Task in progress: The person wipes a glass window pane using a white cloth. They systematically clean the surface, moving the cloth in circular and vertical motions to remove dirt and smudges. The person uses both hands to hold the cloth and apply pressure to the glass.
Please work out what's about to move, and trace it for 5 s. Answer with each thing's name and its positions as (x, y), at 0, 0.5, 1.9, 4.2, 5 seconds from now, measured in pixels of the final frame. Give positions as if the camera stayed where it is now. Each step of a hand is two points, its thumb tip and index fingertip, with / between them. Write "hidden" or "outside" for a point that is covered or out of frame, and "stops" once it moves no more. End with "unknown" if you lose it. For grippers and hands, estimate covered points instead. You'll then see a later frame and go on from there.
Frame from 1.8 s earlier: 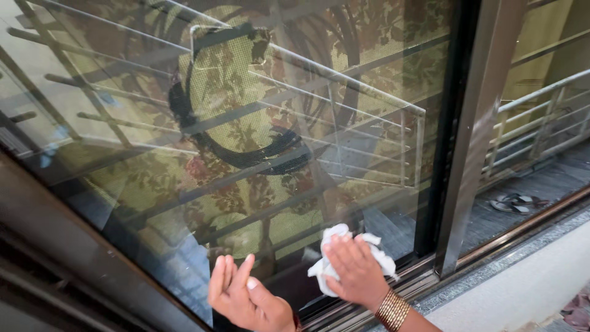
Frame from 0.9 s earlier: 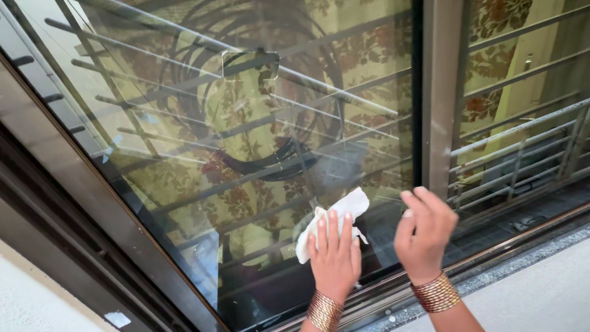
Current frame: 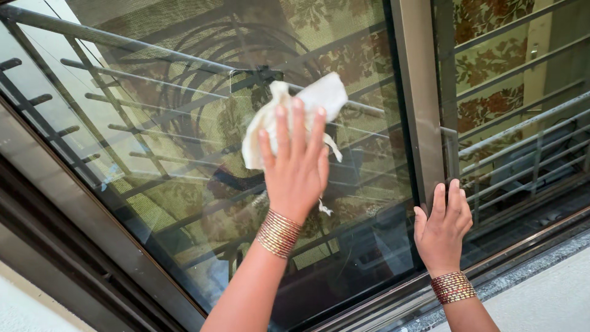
white cloth: (291, 120) (356, 163) outside (181, 307) outside
left hand: (324, 147)/(321, 111) (360, 196)/(375, 163) (26, 48)/outside (208, 309)/(179, 296) outside
right hand: (417, 208)/(442, 185) (420, 211)/(445, 186) (412, 210)/(442, 185) (420, 211)/(419, 208) (421, 210)/(423, 210)

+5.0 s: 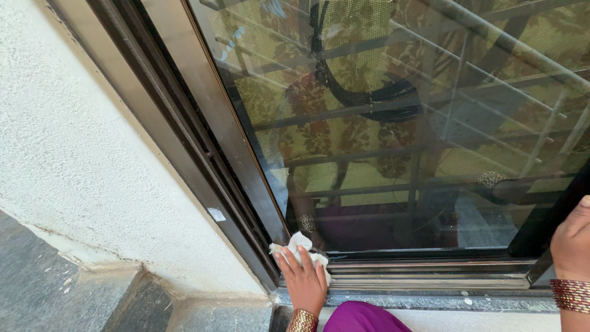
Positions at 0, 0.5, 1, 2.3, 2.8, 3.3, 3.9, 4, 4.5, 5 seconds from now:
white cloth: (299, 255) (315, 268) (376, 271) (461, 259) outside outside (561, 277) (558, 281) outside (564, 263)
left hand: (318, 263)/(298, 246) (321, 290)/(322, 270) (365, 286)/(376, 279) (456, 266)/(461, 251) (457, 265)/(454, 246) (466, 280)/(469, 266) (478, 299)/(480, 280) (479, 302)/(480, 281) (479, 319)/(483, 290) (479, 322)/(485, 292)
right hand: (582, 198)/(578, 200) outside outside (455, 274)/(455, 236) outside (577, 241)/outside (544, 280)/outside (543, 282)/outside (583, 252)/outside (555, 269)/outside

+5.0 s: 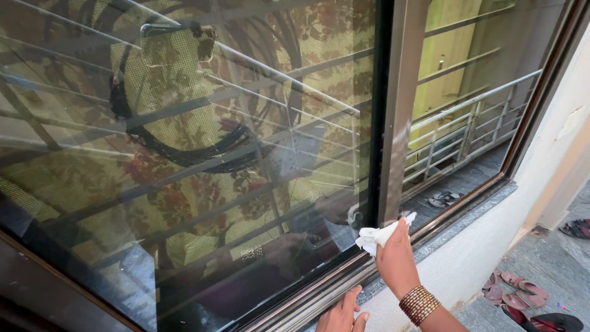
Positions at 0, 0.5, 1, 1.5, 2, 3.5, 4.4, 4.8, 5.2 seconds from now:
white cloth: (382, 235) (383, 239) (381, 240) (382, 239) (383, 239) (385, 241) (384, 258) stops
left hand: (364, 317)/(356, 287) (363, 321)/(355, 290) (366, 324)/(357, 293) (369, 324)/(358, 293) (370, 325)/(360, 294) outside/(361, 300) outside/(358, 309) outside/(360, 325) outside/(353, 329)
right hand: (380, 242)/(403, 218) (379, 245)/(411, 211) (381, 245)/(409, 212) (381, 244)/(411, 211) (381, 243)/(409, 214) (384, 251)/(408, 221) (375, 268)/(412, 238) (374, 269)/(422, 235) (373, 272)/(413, 243)

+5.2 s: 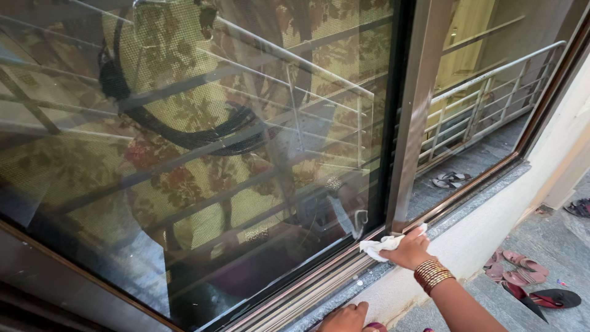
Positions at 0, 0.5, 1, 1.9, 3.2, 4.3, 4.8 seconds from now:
white cloth: (387, 244) (374, 254) (389, 247) (410, 231) (431, 208) (401, 227) (417, 214)
left hand: (377, 331)/(359, 310) (368, 331)/(357, 310) outside/(357, 313) (369, 329)/(354, 310) (365, 326)/(354, 312) (368, 324)/(352, 317) (359, 316)/(353, 306)
right hand: (379, 255)/(419, 227) (363, 263)/(404, 239) (381, 255)/(416, 232) (403, 238)/(433, 211) (430, 212)/(448, 193) (400, 230)/(422, 203) (412, 219)/(441, 194)

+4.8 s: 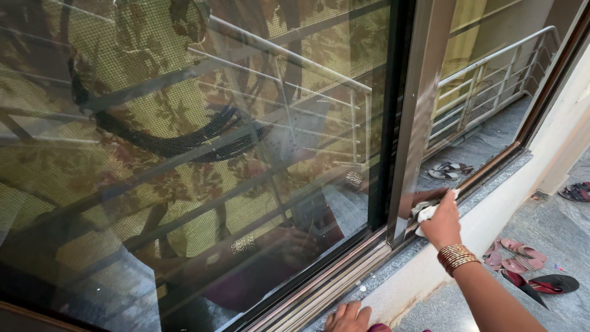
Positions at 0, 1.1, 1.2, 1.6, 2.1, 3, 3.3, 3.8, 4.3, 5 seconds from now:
white cloth: (429, 213) (417, 206) (419, 200) (398, 207) (396, 214) (393, 218) (375, 228) (367, 238) (359, 248) (355, 254)
left hand: (375, 326)/(367, 314) (377, 312)/(354, 268) (378, 313)/(356, 270) (382, 318)/(356, 269) (382, 316)/(358, 269) (383, 315)/(358, 269) (381, 316)/(357, 269) (381, 316)/(358, 270) (379, 315)/(357, 267) (379, 316)/(356, 274)
right hand: (424, 219)/(453, 191) (413, 204)/(438, 181) (415, 201)/(440, 175) (396, 208)/(420, 172) (390, 215)/(421, 182) (390, 228)/(420, 191) (369, 241)/(393, 202) (372, 251)/(377, 211) (359, 263)/(374, 217) (363, 270)/(359, 236)

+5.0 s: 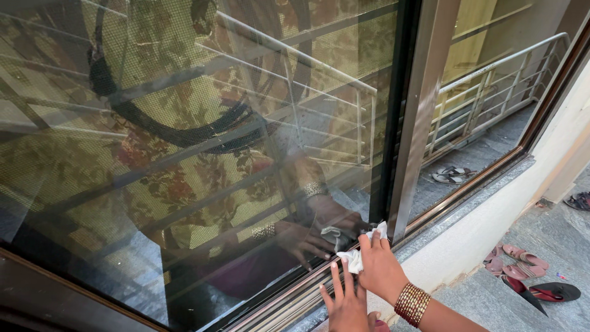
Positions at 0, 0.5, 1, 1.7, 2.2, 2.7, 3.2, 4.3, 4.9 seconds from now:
white cloth: (358, 254) (340, 268) (328, 279) (337, 266) (335, 236) (323, 247) (336, 249) (298, 248) (292, 239)
left hand: (378, 317)/(357, 274) (374, 325)/(357, 280) (373, 325)/(355, 284) (372, 321)/(355, 278) (376, 324)/(357, 280) (348, 282)/(339, 261) (327, 266)/(322, 257) (287, 260)/(283, 246) (306, 261)/(298, 238)
right hand: (365, 270)/(362, 236) (341, 291)/(338, 259) (337, 285)/(331, 261) (349, 271)/(338, 248) (330, 251)/(347, 216) (324, 260)/(322, 220) (337, 256)/(330, 237) (314, 270)/(293, 248) (323, 247)/(298, 236)

